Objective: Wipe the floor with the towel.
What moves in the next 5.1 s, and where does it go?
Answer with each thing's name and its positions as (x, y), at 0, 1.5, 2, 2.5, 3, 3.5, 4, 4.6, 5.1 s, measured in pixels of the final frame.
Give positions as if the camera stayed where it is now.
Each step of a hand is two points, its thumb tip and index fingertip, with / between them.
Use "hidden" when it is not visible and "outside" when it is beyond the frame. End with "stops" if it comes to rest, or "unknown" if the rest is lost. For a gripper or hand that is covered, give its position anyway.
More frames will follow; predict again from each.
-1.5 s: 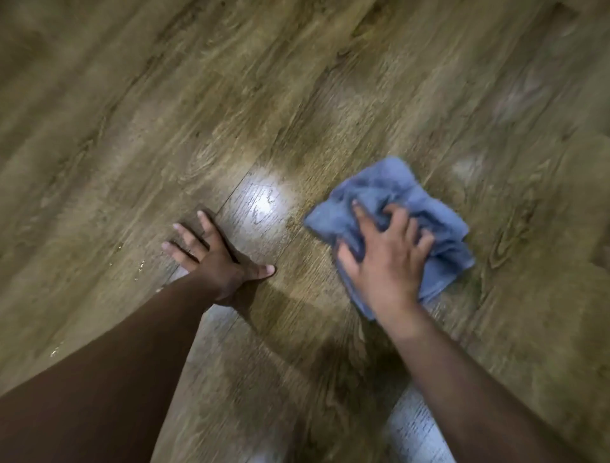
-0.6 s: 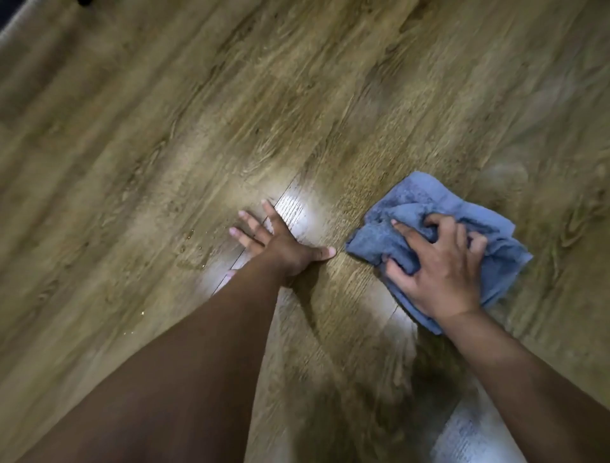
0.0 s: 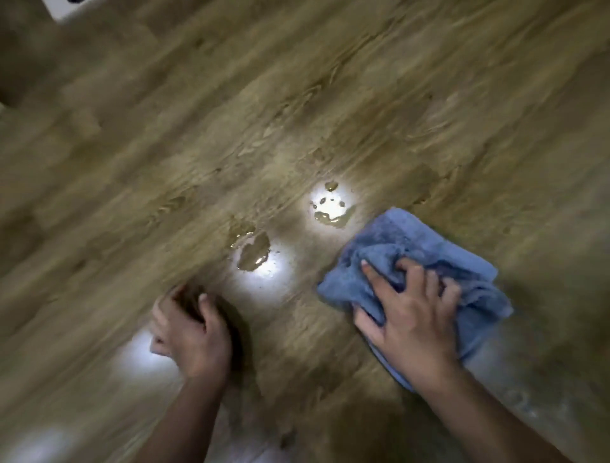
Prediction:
blue towel: (414, 289) (335, 182) (422, 221) (333, 206) (433, 221) (327, 255) (435, 229) (319, 253) (379, 272)
left hand: (201, 299)/(187, 295) (203, 288)/(181, 286) (202, 289)/(179, 287) (203, 289)/(180, 288) (203, 289)/(182, 287) (203, 288)/(180, 288) (203, 289)/(181, 287) (205, 290)/(183, 290) (169, 250)/(137, 241)
right hand: (359, 304)/(369, 262) (293, 204)/(305, 170) (375, 224)/(394, 197) (294, 235)/(304, 200) (384, 221)/(407, 195) (291, 294)/(297, 255) (387, 224)/(411, 199) (282, 280)/(289, 245) (333, 275)/(352, 241)

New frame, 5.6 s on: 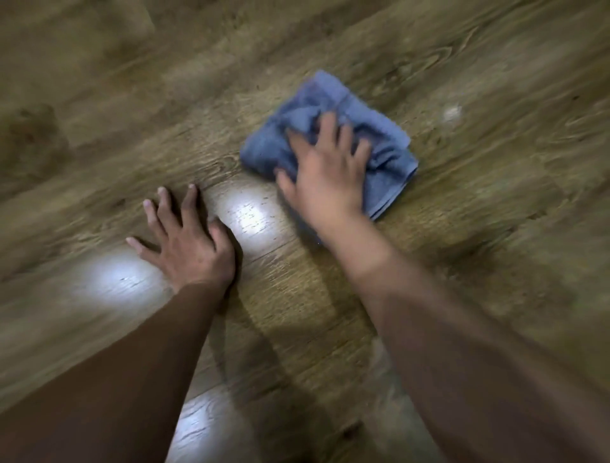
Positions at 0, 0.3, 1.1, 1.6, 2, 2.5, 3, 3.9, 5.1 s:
blue towel: (330, 153) (348, 240) (306, 145) (408, 183) (308, 153) (409, 191) (308, 137) (299, 112) (360, 145)
right hand: (283, 172)/(296, 133) (314, 276)/(319, 236) (261, 180)/(273, 142) (360, 188)/(375, 153) (262, 184)/(270, 146) (365, 187)/(381, 156) (265, 171)/(271, 130) (252, 134)/(263, 99) (321, 180)/(330, 141)

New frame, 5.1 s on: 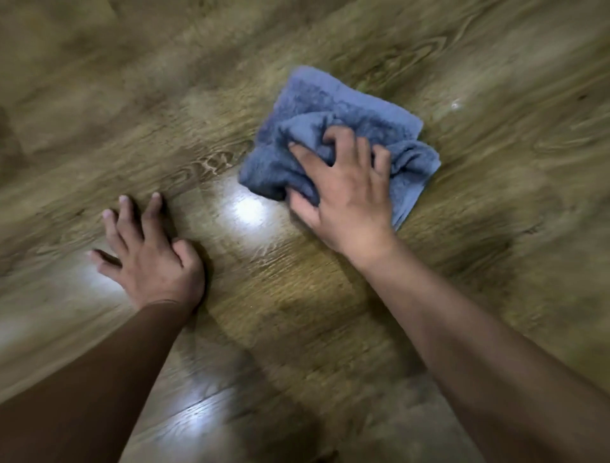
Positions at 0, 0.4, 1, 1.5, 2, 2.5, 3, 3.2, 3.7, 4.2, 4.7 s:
blue towel: (338, 149) (424, 151) (390, 302) (511, 237) (545, 65) (550, 13) (512, 135) (586, 60) (341, 245) outside outside
left hand: (175, 243)/(149, 199) (177, 243)/(153, 199) (204, 228)/(182, 200) (400, 97)/(377, 57) (400, 70)/(372, 37) (401, 69)/(372, 40) (397, 73)/(369, 44) (398, 71)/(370, 40) (383, 40)/(362, 45) (567, 12)/outside outside
right hand: (296, 187)/(306, 144) (358, 168)/(387, 136) (356, 320)/(371, 278) (455, 222)/(489, 193) (483, 46)/(521, 27) (491, 4)/outside (462, 144)/(480, 110) (526, 48)/(561, 28) (305, 270)/(301, 252) (595, 123)/outside outside

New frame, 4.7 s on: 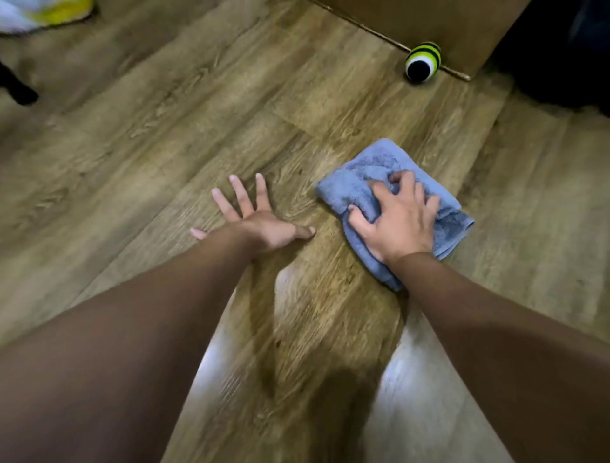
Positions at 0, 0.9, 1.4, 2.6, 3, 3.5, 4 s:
blue towel: (393, 208) (433, 250) outside outside outside outside outside
left hand: (315, 229)/(258, 173) (325, 233)/(280, 188) (603, 430)/(602, 379) outside outside outside outside
right hand: (352, 207)/(371, 188) (395, 259)/(414, 236) outside outside outside outside outside

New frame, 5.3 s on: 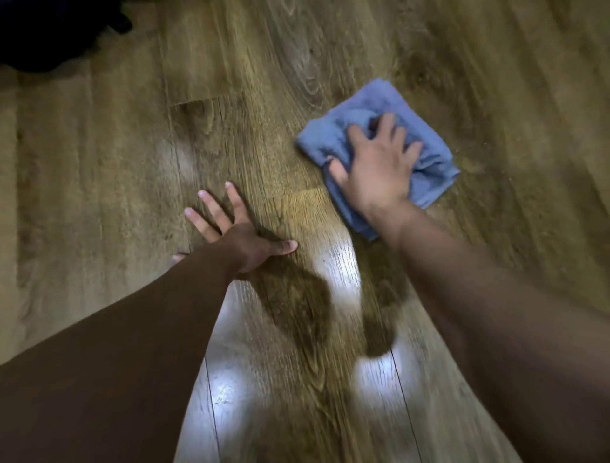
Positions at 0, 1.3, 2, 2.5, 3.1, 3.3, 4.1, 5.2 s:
blue towel: (377, 156) (342, 219) (305, 168) (287, 296) (323, 148) (302, 247) (322, 129) (270, 188)
left hand: (304, 251)/(233, 184) (212, 256)/(144, 226) (197, 247)/(142, 224) (197, 246)/(142, 224) (198, 248)/(140, 224) (197, 247)/(141, 224) (196, 203)/(172, 186) (186, 210)/(171, 186)
right hand: (331, 166)/(350, 145) (297, 238)/(314, 215) (268, 183)/(283, 154) (251, 340)/(257, 296) (283, 158)/(301, 135) (263, 273)/(275, 236) (281, 136)/(304, 114) (240, 223)/(254, 190)

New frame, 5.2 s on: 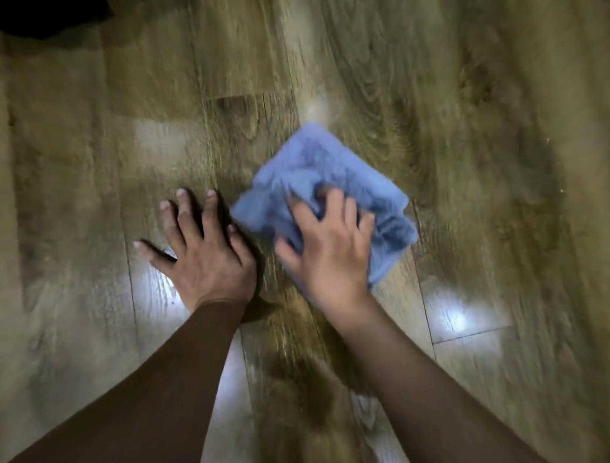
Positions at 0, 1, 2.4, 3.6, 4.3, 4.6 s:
blue towel: (325, 210) (485, 381) outside outside outside outside
left hand: (226, 228)/(206, 197) (423, 280)/(428, 250) (518, 279)/(504, 250) (513, 279)/(503, 253) outside outside
right hand: (289, 248)/(305, 211) (442, 400)/(470, 366) outside (604, 263)/outside outside outside

